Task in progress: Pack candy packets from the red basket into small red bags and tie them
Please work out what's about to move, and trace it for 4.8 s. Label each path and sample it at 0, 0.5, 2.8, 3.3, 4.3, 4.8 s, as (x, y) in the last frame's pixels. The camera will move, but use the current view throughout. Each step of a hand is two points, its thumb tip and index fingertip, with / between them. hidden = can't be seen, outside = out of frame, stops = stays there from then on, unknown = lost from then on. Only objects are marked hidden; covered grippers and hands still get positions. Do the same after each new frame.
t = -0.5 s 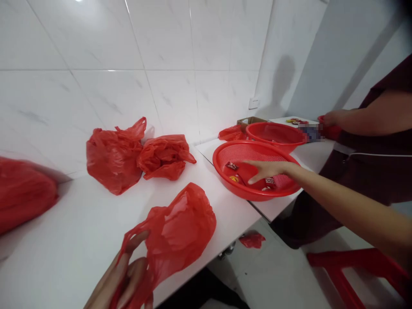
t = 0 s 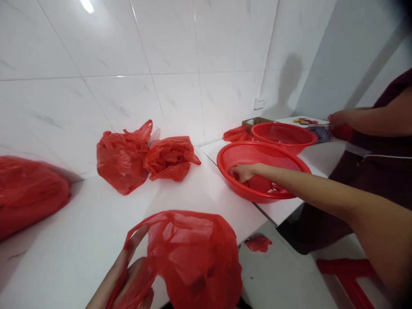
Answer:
small red plastic bag: hidden (191, 227) (179, 228) (172, 236) (128, 245) (113, 257)
red candy packet with gold emblem: (235, 174) (224, 163) (177, 232) (170, 239) hidden hidden
small red and white candy packet: (276, 187) (276, 187) (241, 179) (171, 213) hidden hidden

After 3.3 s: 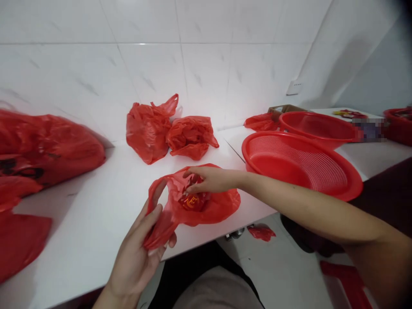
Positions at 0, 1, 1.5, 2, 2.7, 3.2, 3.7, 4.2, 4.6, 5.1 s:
small red plastic bag: (193, 199) (154, 197) (136, 209) (148, 208) (135, 226) (149, 200) (162, 210) (168, 201) (175, 195) (177, 191)
left hand: (165, 205)/(161, 186) (109, 157)/(116, 134) (91, 118)/(105, 100) unknown
right hand: (192, 187)/(186, 179) (211, 110)/(203, 103) (195, 132)/(197, 130) (172, 122)/(175, 117) (138, 150)/(126, 145) (144, 148)/(136, 146) (185, 167)/(189, 178) (174, 181)/(180, 180) (189, 178)/(189, 177) (190, 176)/(192, 178)

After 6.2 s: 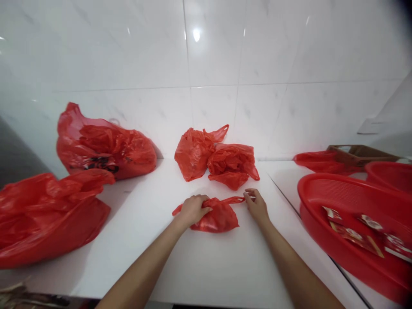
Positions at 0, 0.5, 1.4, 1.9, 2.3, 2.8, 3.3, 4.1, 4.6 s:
small red plastic bag: (216, 216) (158, 192) (145, 192) stops
small red plastic bag: hidden hidden (240, 190) (216, 226) (216, 225) (208, 210) (217, 225) (244, 266) hidden
red candy packet with gold edges: (356, 238) (356, 238) (356, 238) (356, 238) (356, 238) (356, 238) (356, 238) (320, 218) (302, 208)
left hand: (212, 208)/(211, 203) (158, 182)/(159, 178) (200, 209)/(205, 208) (209, 208)/(210, 205) (179, 191)/(181, 193) (171, 198)/(174, 200) (188, 211)/(195, 211) (199, 250)/(207, 228) unknown
right hand: (246, 192)/(245, 192) (243, 193)/(242, 194) (239, 185)/(243, 177) (219, 218)/(211, 198) (247, 190)/(247, 188) (246, 225)/(240, 215) (257, 250)/(238, 227) (297, 214)/(294, 202) (311, 220)/(306, 215)

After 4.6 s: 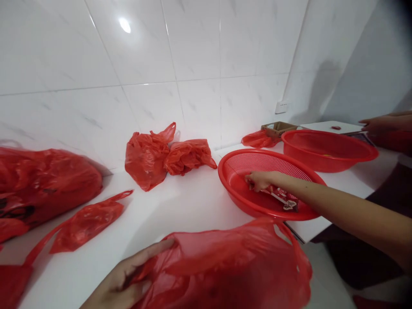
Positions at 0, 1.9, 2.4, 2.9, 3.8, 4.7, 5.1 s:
small red plastic bag: hidden (198, 250) (197, 250) (202, 252) (190, 254) (191, 267) (189, 268)
red candy packet with gold edges: (250, 182) (197, 248) (196, 250) (200, 256) hidden hidden hidden
dark red candy packet with white strip: (281, 196) hidden hidden (197, 234) (190, 256) (188, 258) (193, 255)
small dark red candy packet: (290, 205) (290, 205) (290, 205) hidden hidden (153, 295) (167, 292)
right hand: (254, 189)/(250, 187) (268, 188)/(264, 182) unknown

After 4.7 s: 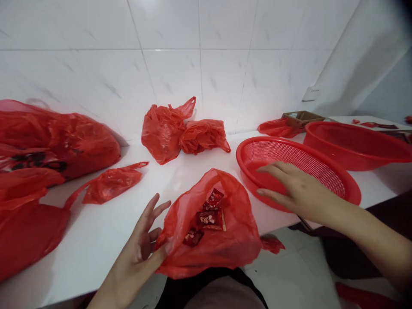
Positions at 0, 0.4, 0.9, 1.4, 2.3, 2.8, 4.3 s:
small red plastic bag: (209, 227) (205, 229) (204, 224) (179, 218) (167, 228) (166, 220) (190, 219)
red plastic basket: (296, 174) (294, 175) (296, 166) stops
left hand: (170, 232)/(156, 197) (163, 234)/(156, 210) (165, 254)/(159, 264) (79, 207)/(76, 208) (160, 160)/(162, 180) (172, 190)/(175, 197) (175, 193)/(182, 181)
right hand: (260, 194)/(256, 177) (274, 210)/(260, 192) (234, 218)/(227, 205) (258, 138)/(251, 143) (143, 164)/(132, 156) (165, 188)/(147, 178) (190, 178)/(190, 184)

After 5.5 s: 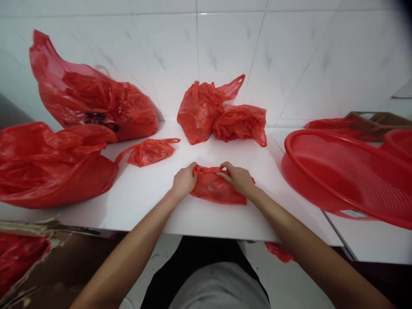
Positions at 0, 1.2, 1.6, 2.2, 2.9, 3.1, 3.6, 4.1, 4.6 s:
small red plastic bag: (216, 186) (215, 180) (213, 182) (176, 166) (207, 185) (211, 189) (214, 190) (199, 174) (147, 153)
left hand: (197, 169)/(199, 173) (197, 166)/(197, 171) (196, 167)/(195, 170) (158, 164)/(159, 166) (200, 175)/(208, 165) (208, 175)/(209, 164) (178, 169)/(179, 174) (192, 159)/(193, 161) (152, 137)/(151, 133)
right hand: (218, 172)/(220, 170) (231, 171)/(232, 172) (229, 172)/(229, 172) unknown

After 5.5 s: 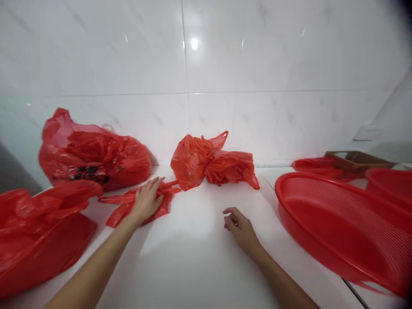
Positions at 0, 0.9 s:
left hand: (162, 193)/(163, 178) (206, 216)/(208, 202)
right hand: (227, 217)/(224, 215) (224, 197)/(219, 190)

